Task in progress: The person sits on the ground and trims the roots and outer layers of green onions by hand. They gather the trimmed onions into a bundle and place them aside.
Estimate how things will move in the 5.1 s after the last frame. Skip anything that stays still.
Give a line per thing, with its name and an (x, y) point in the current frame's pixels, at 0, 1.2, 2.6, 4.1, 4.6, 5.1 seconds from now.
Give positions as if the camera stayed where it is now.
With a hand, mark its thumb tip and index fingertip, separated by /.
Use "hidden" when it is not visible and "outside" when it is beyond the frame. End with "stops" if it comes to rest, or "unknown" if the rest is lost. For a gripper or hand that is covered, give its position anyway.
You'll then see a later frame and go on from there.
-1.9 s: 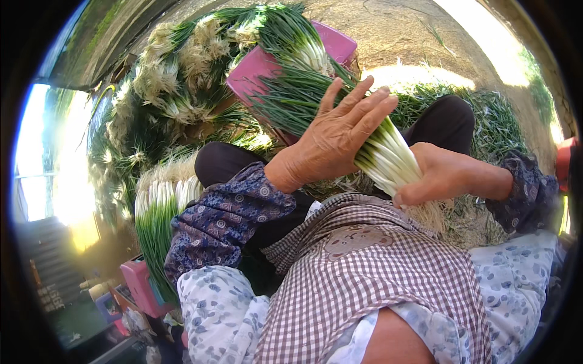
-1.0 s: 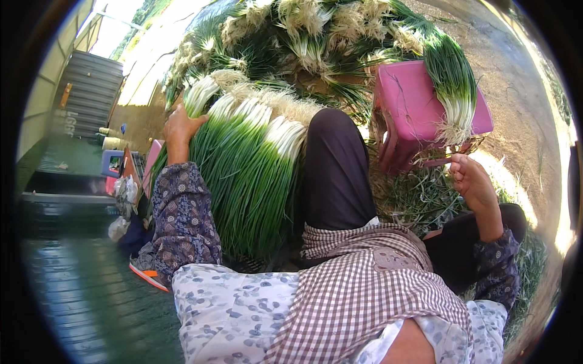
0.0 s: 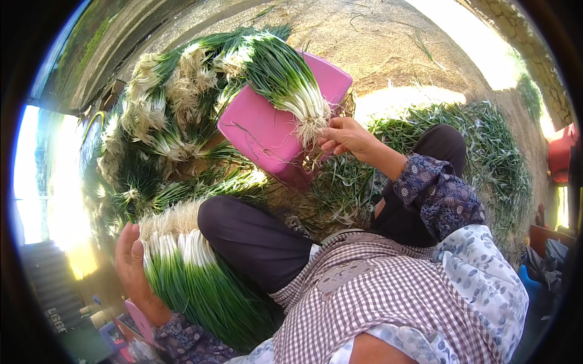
bunch of green onions: (288, 80) (299, 151) (293, 157) (294, 156) (288, 147) (292, 162)
left hand: (139, 241)/(131, 226) (318, 208)/(314, 193) (315, 210)/(304, 198) (316, 208)/(309, 200) (318, 208)/(314, 199) (319, 207)/(316, 199)
right hand: (321, 127)/(322, 131) (329, 178)/(323, 180) (331, 182)/(335, 182) (353, 169)/(359, 170) (299, 181)/(289, 167) (373, 152)/(368, 135)

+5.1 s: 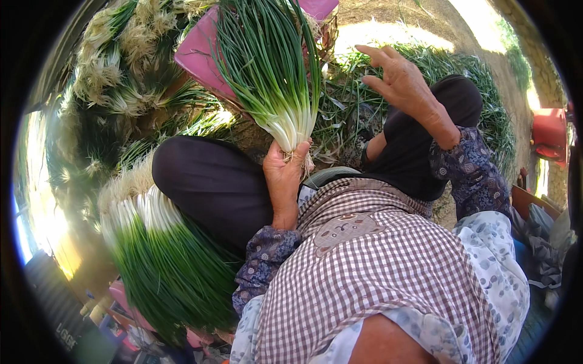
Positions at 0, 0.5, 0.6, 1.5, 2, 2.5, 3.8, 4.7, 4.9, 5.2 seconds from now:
bunch of green onions: (272, 84) (273, 82) (277, 82) (279, 81) (281, 84) (274, 79) (272, 84) (277, 87) (276, 87) (284, 88)
left hand: (306, 141)/(301, 131) (306, 141)/(303, 132) (307, 139)/(304, 131) (312, 141)/(307, 131) (314, 143)/(311, 133) (315, 149)/(308, 139) (304, 151)/(302, 145) (304, 150)/(298, 140) (299, 151)/(294, 142) (299, 150)/(296, 142)
right hand: (371, 78)/(365, 58) (324, 116)/(327, 119) (384, 61)/(380, 67) (372, 37)/(380, 21) (344, 10)/(350, 6) (310, 86)/(303, 76) (298, 99)/(299, 92) (317, 94)/(314, 73) (308, 119)/(309, 110) (405, 74)/(404, 61)

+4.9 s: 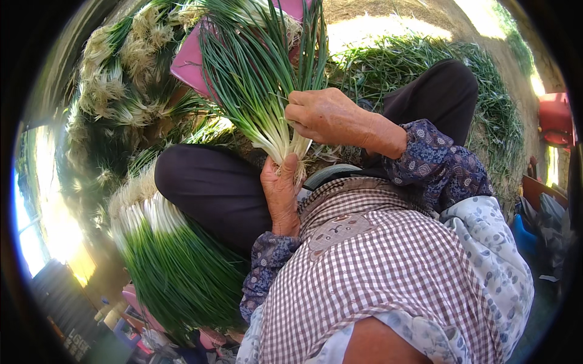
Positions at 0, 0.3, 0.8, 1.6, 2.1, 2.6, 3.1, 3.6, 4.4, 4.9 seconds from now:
bunch of green onions: (267, 93) (274, 93) (268, 95) (264, 92) (270, 92) (281, 93) (268, 84) (271, 90) (262, 91) (269, 88)
left hand: (293, 153)/(290, 144) (293, 153)/(291, 145) (295, 154)/(289, 144) (291, 152)/(288, 141) (295, 152)/(291, 141) (306, 157)/(303, 145) (304, 152)/(298, 142) (301, 152)/(294, 141) (302, 152)/(298, 143) (299, 152)/(298, 144)
right hand: (300, 121)/(300, 113) (397, 67)/(394, 54) (298, 88)/(300, 81) (289, 110)/(284, 99) (313, 164)/(316, 160) (300, 158)/(308, 162) (276, 109)/(279, 101) (293, 108)/(292, 116) (274, 98)/(278, 92) (292, 139)/(295, 135)

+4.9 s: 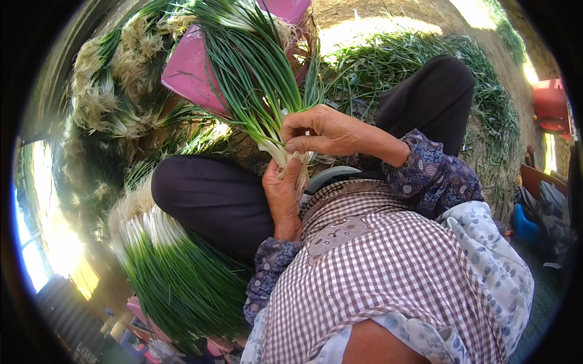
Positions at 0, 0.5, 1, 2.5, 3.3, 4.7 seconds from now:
bunch of green onions: (262, 93) (261, 98) (279, 101) (264, 101) hidden (258, 94)
right hand: (288, 144)/(290, 140) (268, 96)/(268, 88) (367, 35)/(378, 20) (272, 92)/(278, 89) (319, 129)/(304, 107) (306, 119)/(304, 106)

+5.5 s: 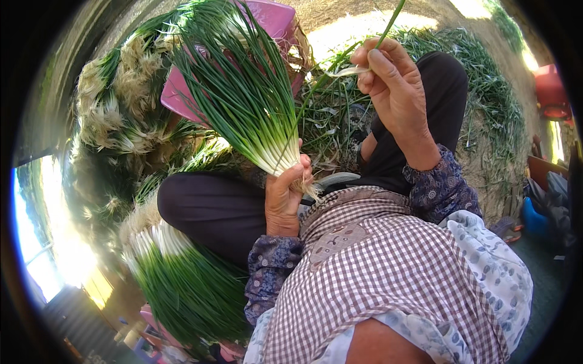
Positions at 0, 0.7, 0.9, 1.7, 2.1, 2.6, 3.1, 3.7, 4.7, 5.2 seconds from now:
bunch of green onions: (255, 107) (250, 109) (251, 108) (250, 110) (248, 108) (252, 112) (244, 117) (258, 116) (254, 116) (252, 108)
left hand: (300, 163)/(298, 145) (270, 161)/(288, 170) (270, 160)/(289, 171) (269, 161)/(289, 152) (285, 164)/(290, 154) (287, 159)/(290, 160) (258, 171)/(288, 165) (256, 167)/(292, 156) stops
right hand: (381, 56)/(368, 41) (288, 100)/(291, 106) (298, 102)/(301, 108) (298, 120)/(293, 121) (287, 129)/(285, 129) (352, 145)/(350, 146) (292, 120)/(296, 114) (317, 102)/(317, 95) (367, 55)/(365, 49) (245, 155)/(251, 149)

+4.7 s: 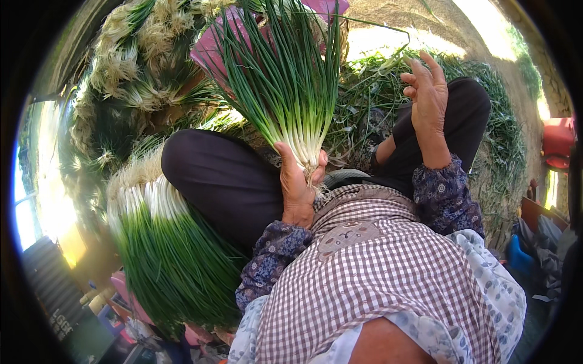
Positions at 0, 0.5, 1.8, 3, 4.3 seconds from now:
bunch of green onions: (288, 89) (286, 82) (295, 87) (291, 85) (269, 70)
left hand: (274, 141)/(315, 137) (274, 141)/(310, 138) (293, 135)/(318, 137) (313, 146)/(315, 141) (302, 127)/(321, 127)
right hand: (411, 62)/(409, 56) (268, 126)/(275, 122) (380, 86)/(379, 79) (383, 110)/(393, 89) (321, 19)/(322, 12)

